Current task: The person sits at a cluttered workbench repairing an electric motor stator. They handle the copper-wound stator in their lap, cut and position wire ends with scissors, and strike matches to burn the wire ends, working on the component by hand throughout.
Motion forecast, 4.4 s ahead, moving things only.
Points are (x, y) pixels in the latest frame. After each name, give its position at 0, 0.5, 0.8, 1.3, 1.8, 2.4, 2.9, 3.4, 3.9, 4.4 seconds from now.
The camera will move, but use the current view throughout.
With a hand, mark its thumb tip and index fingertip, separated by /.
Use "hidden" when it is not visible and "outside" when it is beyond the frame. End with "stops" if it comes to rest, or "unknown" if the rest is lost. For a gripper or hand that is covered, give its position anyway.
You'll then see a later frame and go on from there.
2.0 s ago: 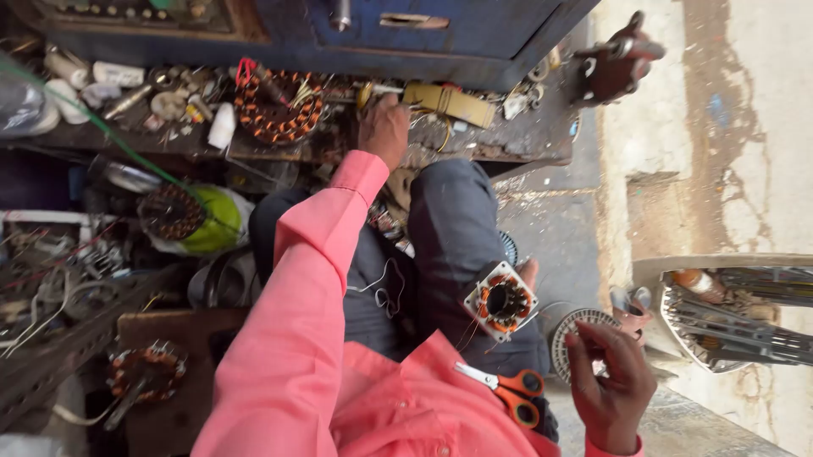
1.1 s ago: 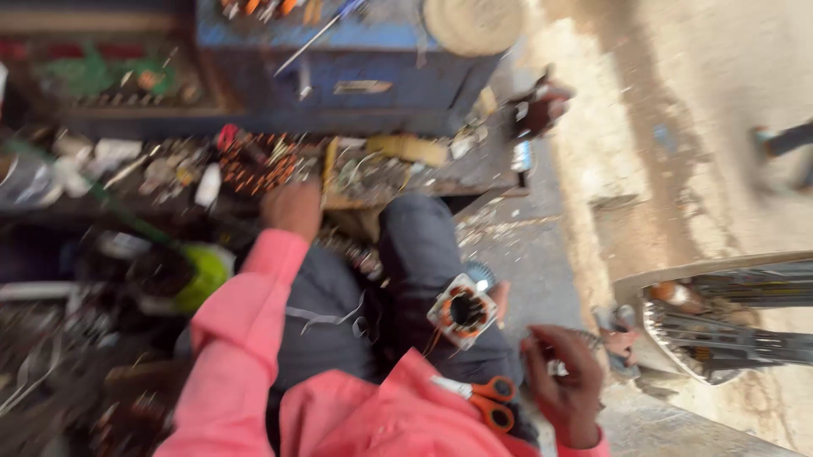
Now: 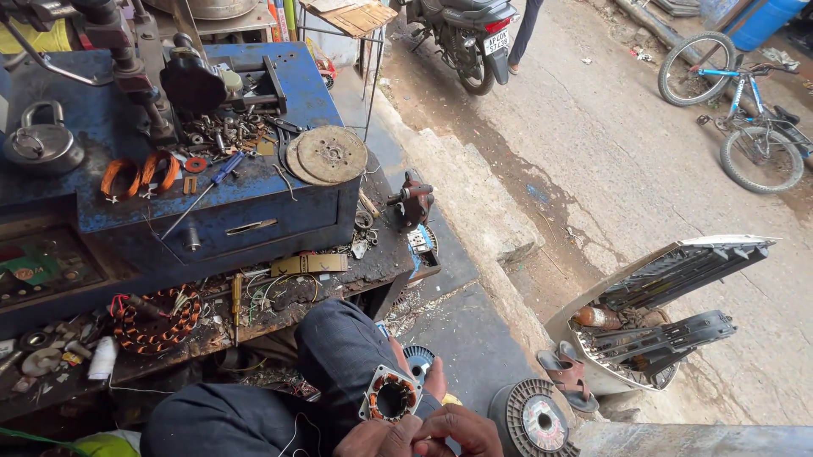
square copper-wound stator: (390, 396) (390, 396) (390, 396) (402, 404) (353, 397) (257, 356) (287, 296) (283, 284) stops
orange-handled scissors: outside outside outside outside outside outside (394, 329) (360, 275) (333, 283) (333, 283)
short white insulating sleeve: hidden (476, 393) (493, 395) (517, 397) hidden hidden hidden hidden hidden hidden
left hand: (416, 438)/(408, 410) (358, 403)/(353, 393) (356, 405)/(355, 395) (393, 398)/(380, 386) (338, 396)/(328, 381) (248, 350)/(240, 347) (286, 296)/(273, 292) (351, 409)/(348, 388) (385, 429)/(373, 414) outside
right hand: (417, 442)/(421, 435) (485, 396)/(483, 388) (455, 419)/(453, 413) (526, 389)/(524, 382) (480, 453)/(478, 435) outside (401, 339)/(405, 324) (350, 299)/(361, 272) (503, 347)/(506, 339) (515, 366)/(517, 360)

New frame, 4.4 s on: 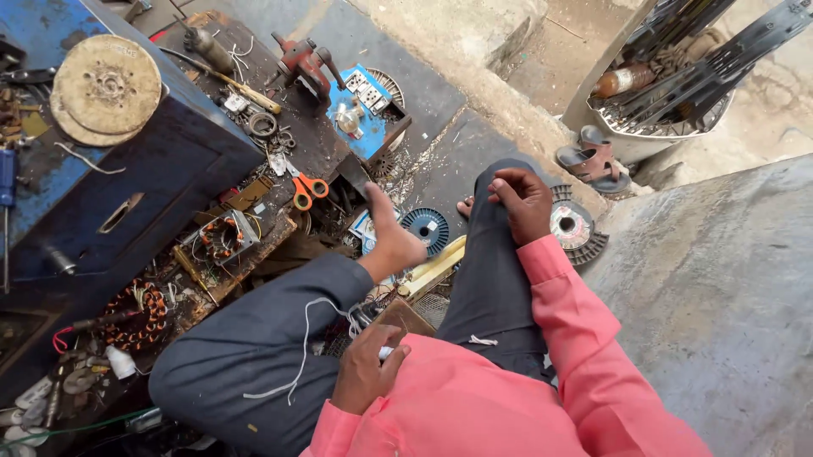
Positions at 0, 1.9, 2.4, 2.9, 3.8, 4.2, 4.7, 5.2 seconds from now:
right hand: (499, 181)/(500, 173) (471, 175)/(475, 176) (425, 209)/(433, 201) (300, 220)/(292, 188) (261, 254)/(239, 243) (288, 238)/(285, 232) (302, 225)/(302, 227) (294, 216)/(295, 210)

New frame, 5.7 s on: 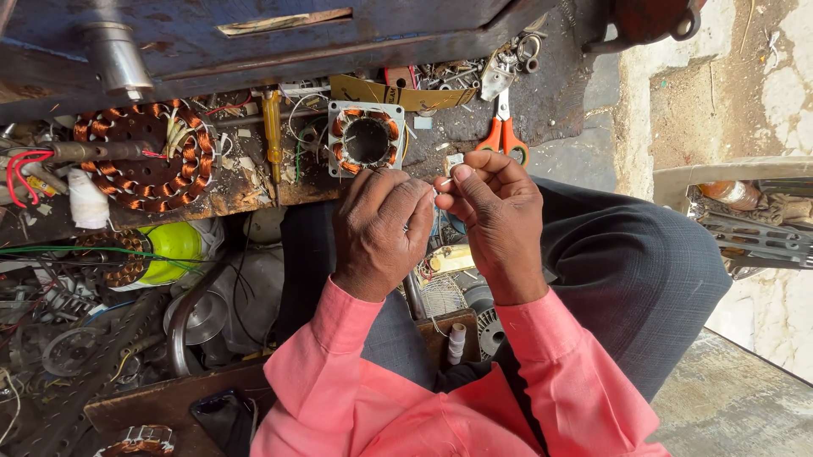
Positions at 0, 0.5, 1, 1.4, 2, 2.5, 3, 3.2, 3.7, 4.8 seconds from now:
short white insulating sleeve: (445, 182) (441, 184) (434, 186) (427, 188) (436, 196) (395, 186) (386, 175) stops
left hand: (427, 193)/(422, 188) (426, 194)/(426, 180) (421, 193)/(418, 181) (416, 193)/(413, 177) (410, 190)/(398, 162) (397, 226)/(396, 203) (382, 230)/(385, 230) (315, 183)/(309, 169) (322, 149)/(322, 144) (341, 142)/(336, 150)
right hand: (466, 170)/(468, 158) (459, 173)/(462, 160) (449, 176)/(452, 166) (442, 181)/(458, 161) (453, 184)/(447, 188) (406, 217)/(410, 217) (393, 184)/(385, 193) (388, 183)/(385, 192) (385, 184)/(385, 197) (381, 187)/(382, 194)

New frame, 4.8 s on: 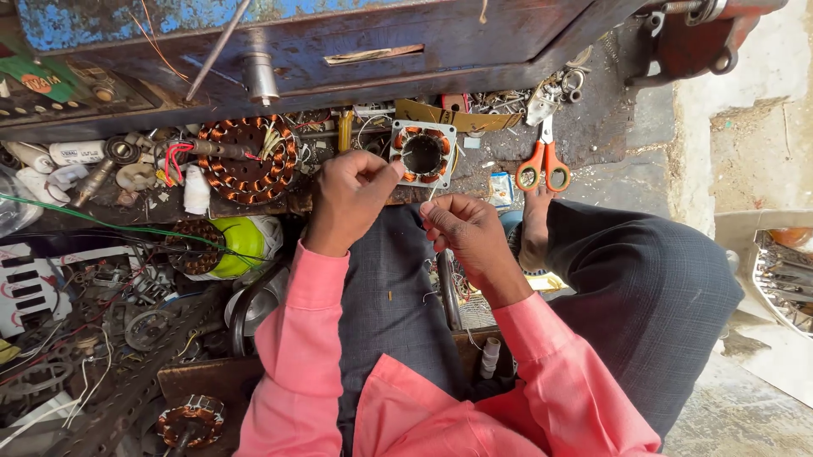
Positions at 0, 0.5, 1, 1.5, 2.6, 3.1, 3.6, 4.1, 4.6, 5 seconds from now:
left hand: (397, 167)/(391, 174) (374, 144)/(365, 154) (361, 137)/(342, 151) (419, 236)/(413, 235) (420, 232)/(418, 207) (395, 205)/(390, 203) (410, 208)/(408, 207) (376, 156)/(381, 154) (388, 118)/(389, 115) (382, 122)/(384, 121)

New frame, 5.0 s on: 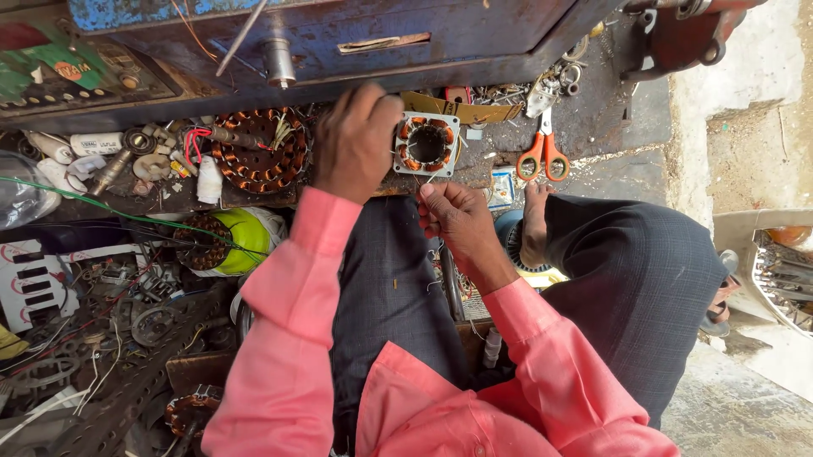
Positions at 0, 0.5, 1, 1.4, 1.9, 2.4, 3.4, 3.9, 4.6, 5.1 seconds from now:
left hand: (391, 113)/(393, 112) (392, 161)/(385, 163) (401, 169)/(412, 146) (406, 173)/(417, 160) (412, 201)/(409, 194) (402, 190)/(393, 190) (402, 186)/(397, 189) (397, 179)/(391, 182) (387, 174)/(380, 176) (384, 175)/(387, 167)
right hand: (427, 186)/(421, 205) (427, 186)/(423, 200) (427, 186)/(422, 200) (425, 189)/(419, 200) (431, 192)/(424, 196) (430, 191)/(425, 196) (423, 193)/(417, 193) (421, 188)/(415, 190) (423, 182)/(420, 191) (451, 177)/(436, 187)

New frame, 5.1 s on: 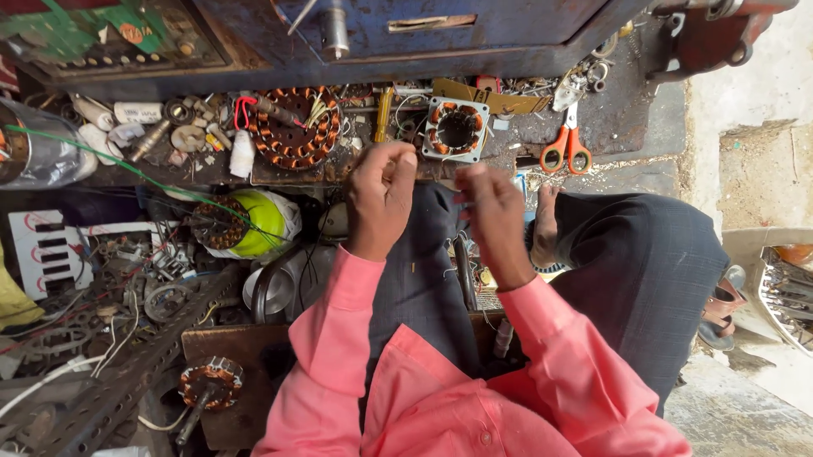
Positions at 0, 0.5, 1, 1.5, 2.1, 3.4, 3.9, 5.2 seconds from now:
left hand: (414, 159)/(417, 152) (430, 168)/(427, 169) (432, 165)/(432, 167) (438, 159)/(454, 167) (443, 173)/(440, 162) (435, 108)/(436, 102) (387, 161)/(388, 155) (486, 69)/(486, 33)
right hand: (477, 167)/(461, 176) (453, 168)/(442, 176) (424, 198)/(418, 199) (507, 207)/(524, 180) (511, 185)/(525, 154) (477, 98)/(499, 79) (490, 82)/(492, 104) (519, 115)/(523, 68)

